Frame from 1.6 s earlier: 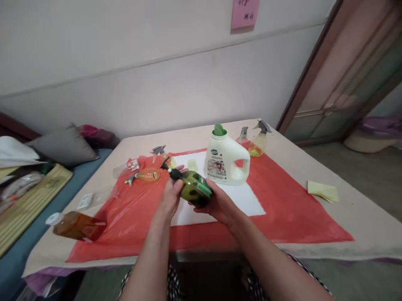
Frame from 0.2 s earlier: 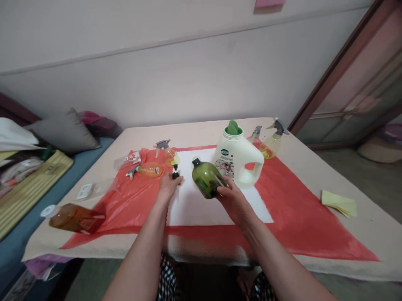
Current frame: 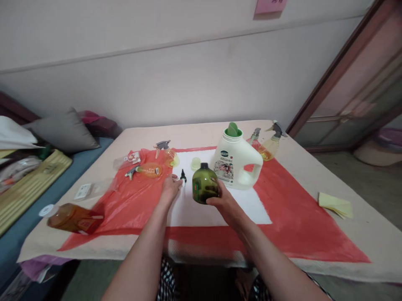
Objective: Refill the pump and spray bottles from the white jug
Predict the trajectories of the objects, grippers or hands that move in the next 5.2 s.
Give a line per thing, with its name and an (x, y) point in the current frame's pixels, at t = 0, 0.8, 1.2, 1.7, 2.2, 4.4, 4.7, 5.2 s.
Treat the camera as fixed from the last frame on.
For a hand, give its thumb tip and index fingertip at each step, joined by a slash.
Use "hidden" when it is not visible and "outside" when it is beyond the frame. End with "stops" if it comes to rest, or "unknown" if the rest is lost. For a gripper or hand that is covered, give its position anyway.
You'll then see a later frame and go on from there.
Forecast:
green translucent bottle: (205, 185) (171, 169) (173, 173) (204, 185) (200, 183) (204, 190) (201, 194) (201, 194)
white detergent jug with green spout: (236, 161) (236, 161) (236, 161) (236, 161) (232, 160) (289, 164) (282, 165) (273, 170)
left hand: (183, 180)/(178, 177) (174, 166)/(163, 159) (177, 170)/(166, 163) (207, 196)/(199, 173) (204, 196)/(194, 173) (210, 199)/(198, 173) (214, 187)/(204, 179) (223, 177)/(229, 179)
right hand: (207, 201)/(208, 177) (212, 195)/(210, 189) (187, 224)/(179, 209) (256, 171)/(247, 175) (254, 154)/(240, 150) (273, 166)/(284, 141) (264, 167)/(282, 140) (249, 179)/(263, 151)

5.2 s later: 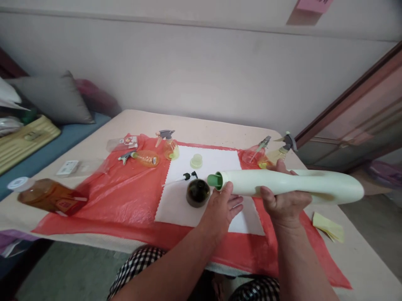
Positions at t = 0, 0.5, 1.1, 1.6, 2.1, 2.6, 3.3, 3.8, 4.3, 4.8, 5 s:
right hand: (258, 188)/(277, 161) (248, 190)/(272, 160) (246, 190)/(271, 161) (243, 190)/(267, 159) (242, 189)/(266, 158) (242, 188)/(267, 158) (241, 187)/(265, 158) stops

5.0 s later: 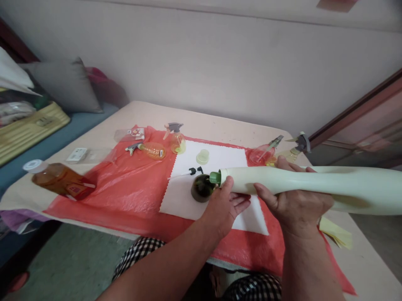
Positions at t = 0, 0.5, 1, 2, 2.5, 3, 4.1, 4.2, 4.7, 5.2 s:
white detergent jug with green spout: (313, 185) (315, 185) (316, 186) (319, 186) (320, 186) (322, 187) stops
right hand: (251, 184)/(278, 155) (253, 184)/(281, 156) (254, 184)/(283, 156) (254, 184)/(286, 155) (256, 184)/(287, 155) (256, 184)/(286, 156) (257, 185)/(288, 154) stops

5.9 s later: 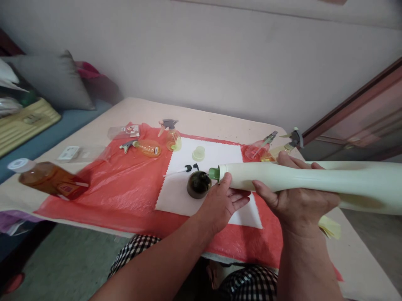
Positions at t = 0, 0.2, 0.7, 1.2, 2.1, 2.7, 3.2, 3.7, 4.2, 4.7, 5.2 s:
white detergent jug with green spout: (315, 181) (315, 182) (315, 181) (315, 181) (315, 181) (313, 181) (313, 181) (313, 181) (310, 181) (310, 181) (270, 165)
left hand: (228, 174)/(238, 176) (228, 174)/(238, 176) (228, 173)/(238, 176) (228, 173)/(238, 176) (227, 173)/(238, 176) (226, 172)/(239, 176) (227, 173)/(238, 175) (227, 173)/(240, 177) (227, 174)/(239, 176) (229, 175)/(239, 178) (245, 186)/(242, 183)

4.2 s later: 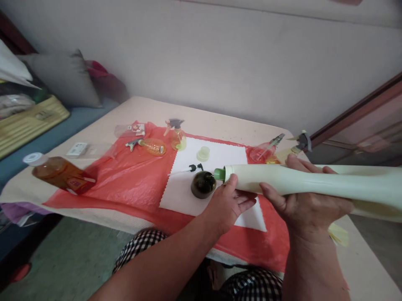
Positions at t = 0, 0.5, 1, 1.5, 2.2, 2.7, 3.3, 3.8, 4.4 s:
green translucent bottle: (203, 185) (203, 185) (203, 185) (203, 185) (203, 185) (203, 185) (205, 183) (204, 180) (214, 174)
black pump head with tube: (194, 167) (194, 167) (194, 167) (194, 167) (194, 167) (181, 141) (210, 164) (197, 148) (196, 140)
white detergent jug with green spout: (321, 185) (321, 185) (277, 168) (255, 159) stops
left hand: (234, 174)/(245, 177) (235, 176)/(245, 179) (253, 188)/(248, 184) (189, 148)/(186, 149) (185, 174)/(189, 168) (187, 150)/(187, 154) (215, 172)/(212, 168) (208, 154)/(203, 155) (208, 152)/(206, 151)

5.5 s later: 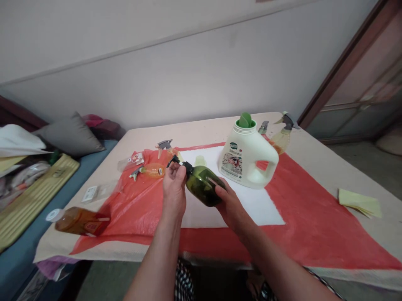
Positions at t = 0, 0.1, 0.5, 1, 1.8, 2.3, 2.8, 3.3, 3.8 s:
black pump head with tube: (183, 165) (183, 165) (182, 165) (185, 165) (190, 166) (182, 165) (175, 168) (178, 169) (193, 157)
left hand: (183, 164)/(180, 163) (186, 166)/(180, 166) (185, 164)/(183, 168) (188, 166)/(186, 165) (193, 168)/(193, 164) (193, 167)/(194, 165) (190, 165)/(195, 167) (195, 169)/(199, 166) (211, 180)/(198, 158)
right hand: (215, 184)/(209, 177) (215, 184)/(209, 178) (213, 184)/(210, 180) (215, 183)/(210, 181) (222, 178)/(203, 188) (217, 182)/(203, 188) (209, 191)/(209, 185) (217, 183)/(206, 183) (229, 174)/(206, 177)

